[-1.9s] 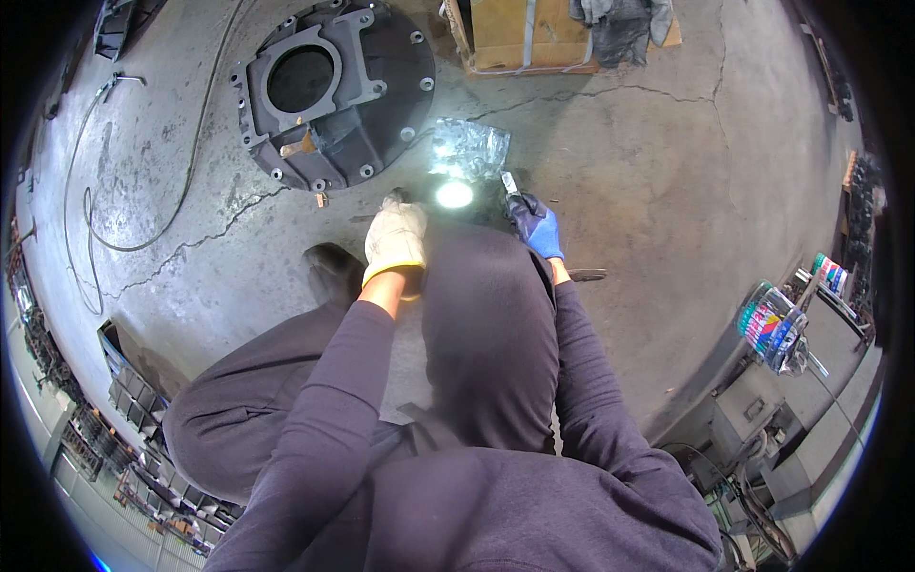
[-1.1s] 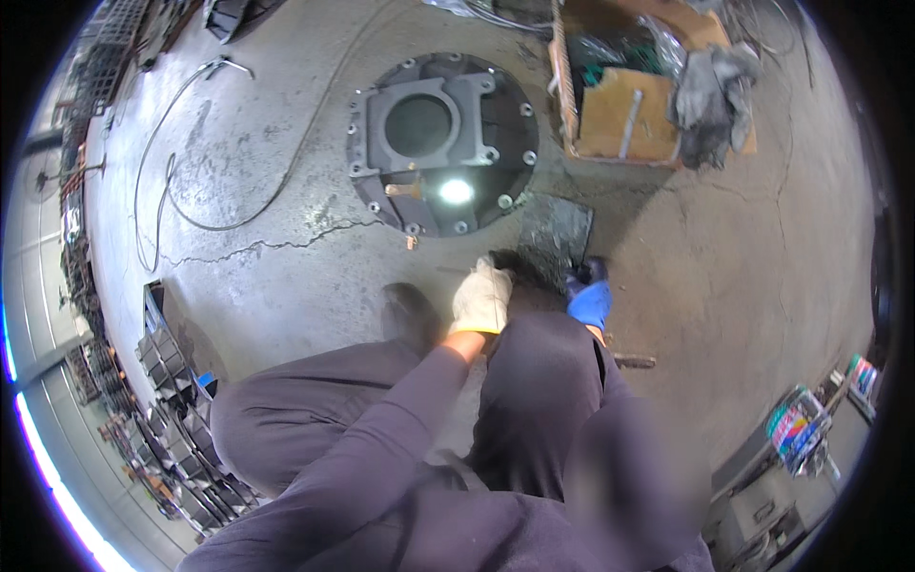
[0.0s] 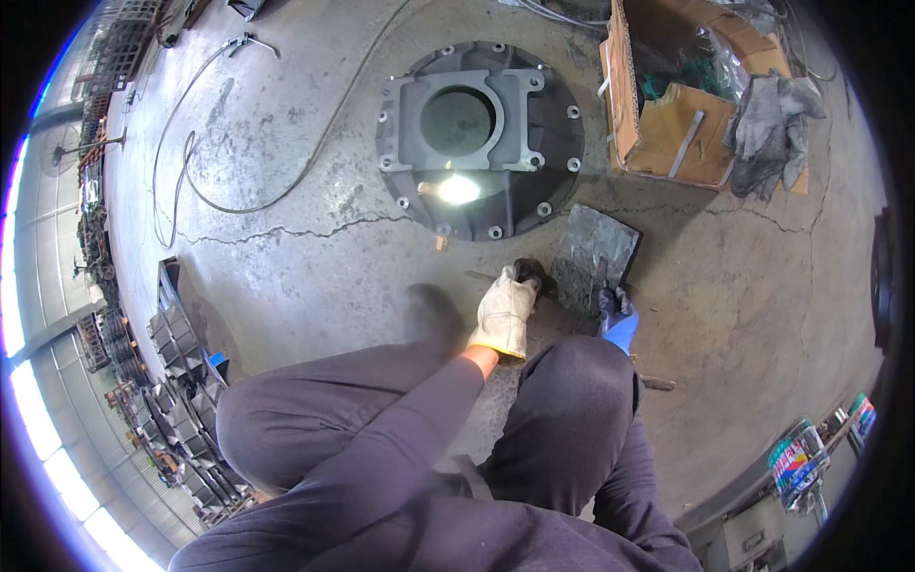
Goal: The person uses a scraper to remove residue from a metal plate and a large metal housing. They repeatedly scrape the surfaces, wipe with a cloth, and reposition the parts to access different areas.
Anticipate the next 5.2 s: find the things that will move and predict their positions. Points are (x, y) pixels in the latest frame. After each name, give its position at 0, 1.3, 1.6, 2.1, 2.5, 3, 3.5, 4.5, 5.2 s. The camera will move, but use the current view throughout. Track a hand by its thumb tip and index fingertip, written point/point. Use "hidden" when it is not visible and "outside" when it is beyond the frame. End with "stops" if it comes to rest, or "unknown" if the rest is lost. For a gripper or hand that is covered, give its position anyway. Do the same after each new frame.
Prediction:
square metal plate: (593, 260) (537, 476) (434, 496) (492, 382) (585, 373) (541, 374) (543, 375) (550, 372) (558, 371)
thin metal scraper blade: (602, 282) (542, 464) (460, 487) (474, 402) (538, 408) (506, 417) (504, 416) (511, 417) (518, 415)
left hand: (535, 279)/(526, 283) (285, 410)/(292, 370) (239, 375)/(253, 345) (311, 318)/(317, 296) (387, 247)/(381, 247) (404, 241)/(403, 238) (425, 223)/(429, 221) (401, 229)/(411, 225) (423, 224)/(409, 213)
right hand: (604, 297)/(610, 286) (551, 470)/(551, 472) (463, 497)/(471, 493) (462, 415)/(478, 411) (533, 420)/(544, 415) (500, 434)/(509, 418) (501, 434)/(505, 418) (510, 435)/(509, 419) (519, 435)/(517, 411)

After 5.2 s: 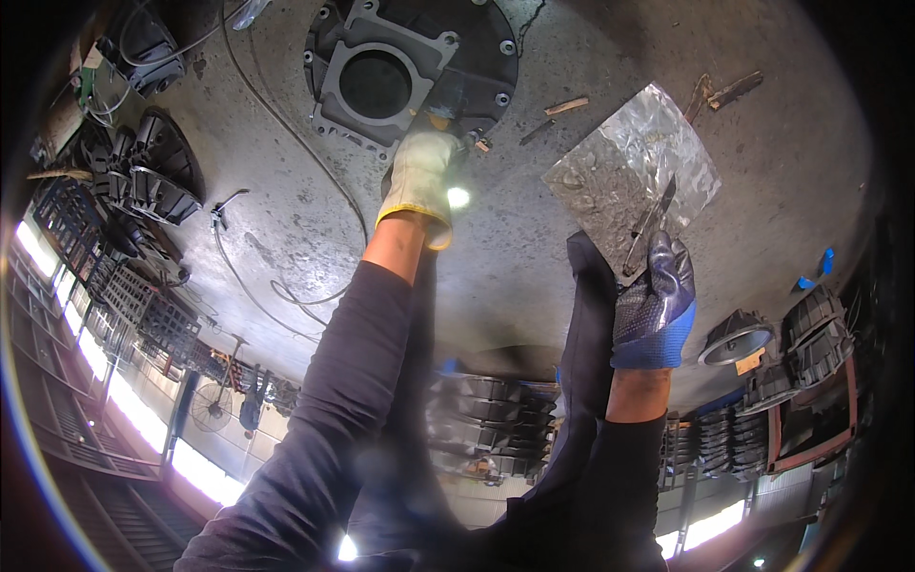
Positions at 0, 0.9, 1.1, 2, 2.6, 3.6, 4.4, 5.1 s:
square metal plate: (632, 180) (630, 175) (629, 175) (629, 175) (628, 174) (627, 175) (627, 177) (662, 111)
thin metal scraper blade: (650, 225) (648, 222) (647, 222) (646, 222) (645, 221) (644, 221) (643, 223) (683, 131)
left hand: (456, 148)/(440, 152) (463, 137)/(444, 135) (465, 134)/(447, 135) (473, 139)/(463, 150) (482, 139)/(465, 148) (483, 144)/(461, 152) (459, 136)/(451, 148) (397, 228)/(395, 216)
right hand: (664, 241)/(648, 222) (665, 237)/(648, 222) (660, 238)/(648, 217) (657, 237)/(650, 217) (656, 235)/(646, 222) (656, 239)/(650, 216) (658, 237)/(648, 217) (695, 132)/(695, 125)

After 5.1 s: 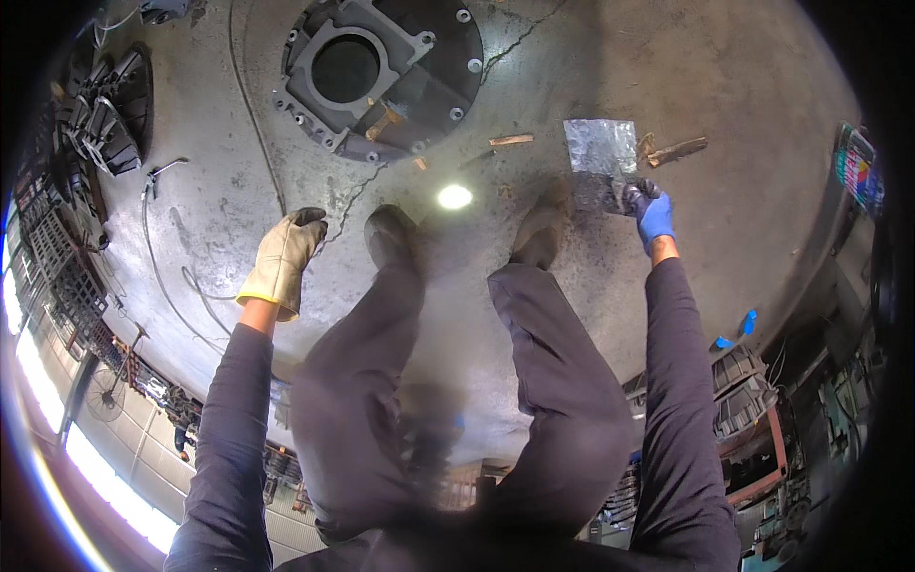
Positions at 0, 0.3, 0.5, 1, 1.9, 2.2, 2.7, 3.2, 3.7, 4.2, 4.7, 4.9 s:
flat tan strip: (512, 140) (512, 140) (513, 139) (513, 133) (399, 144) (394, 154) (392, 151) (383, 155) (422, 165) (422, 177) stops
left hand: (319, 228)/(320, 217) (351, 193)/(349, 178) (344, 180)/(342, 165) (374, 175)/(365, 152) (414, 164)/(423, 148) (405, 158)/(417, 150) (398, 167)/(404, 159) (391, 168)/(399, 166) (408, 193)/(414, 184) (416, 195)/(418, 188) (412, 214)/(419, 203) (411, 213)/(417, 202)
right hand: (630, 188)/(631, 183) (567, 150)/(568, 128) (535, 142)/(531, 117) (531, 135)/(534, 125) (428, 160)/(432, 154) (432, 166)/(426, 153) (425, 175)/(407, 157) (415, 182)/(408, 161) (440, 169)/(444, 162) (453, 166)/(456, 159) stops

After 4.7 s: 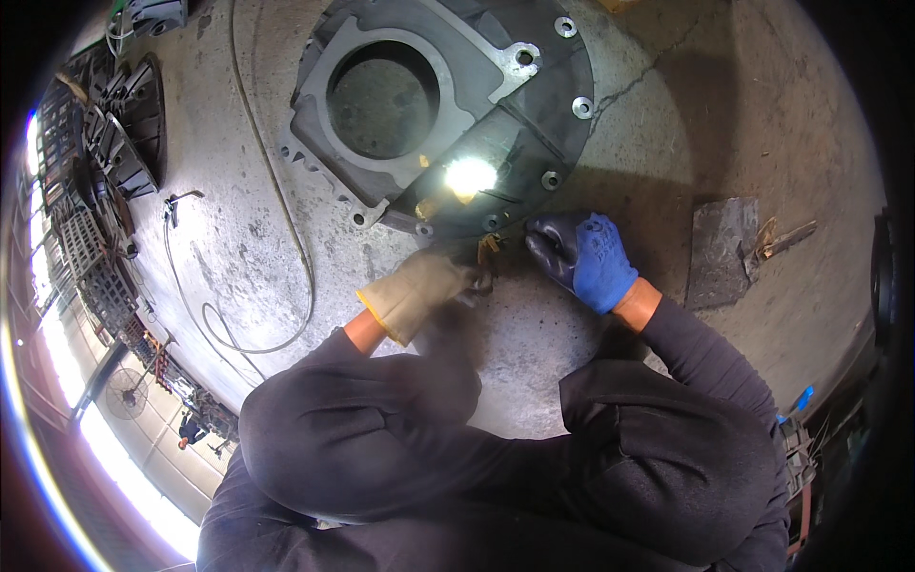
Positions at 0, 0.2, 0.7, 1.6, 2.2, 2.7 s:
flat tan strip: (486, 252) (485, 253) (486, 251) (493, 237) (525, 471) (608, 430)
left hand: (470, 289)/(479, 274) (469, 288)/(476, 271) (472, 278)/(478, 266) (502, 291)/(502, 286) (511, 503)/(524, 486) (588, 458)/(581, 441)
right hand: (534, 241)/(538, 231) (535, 240)/(537, 230) (531, 236)/(538, 232) (576, 219)/(575, 203) (510, 526)/(532, 465) (644, 353)/(647, 342)

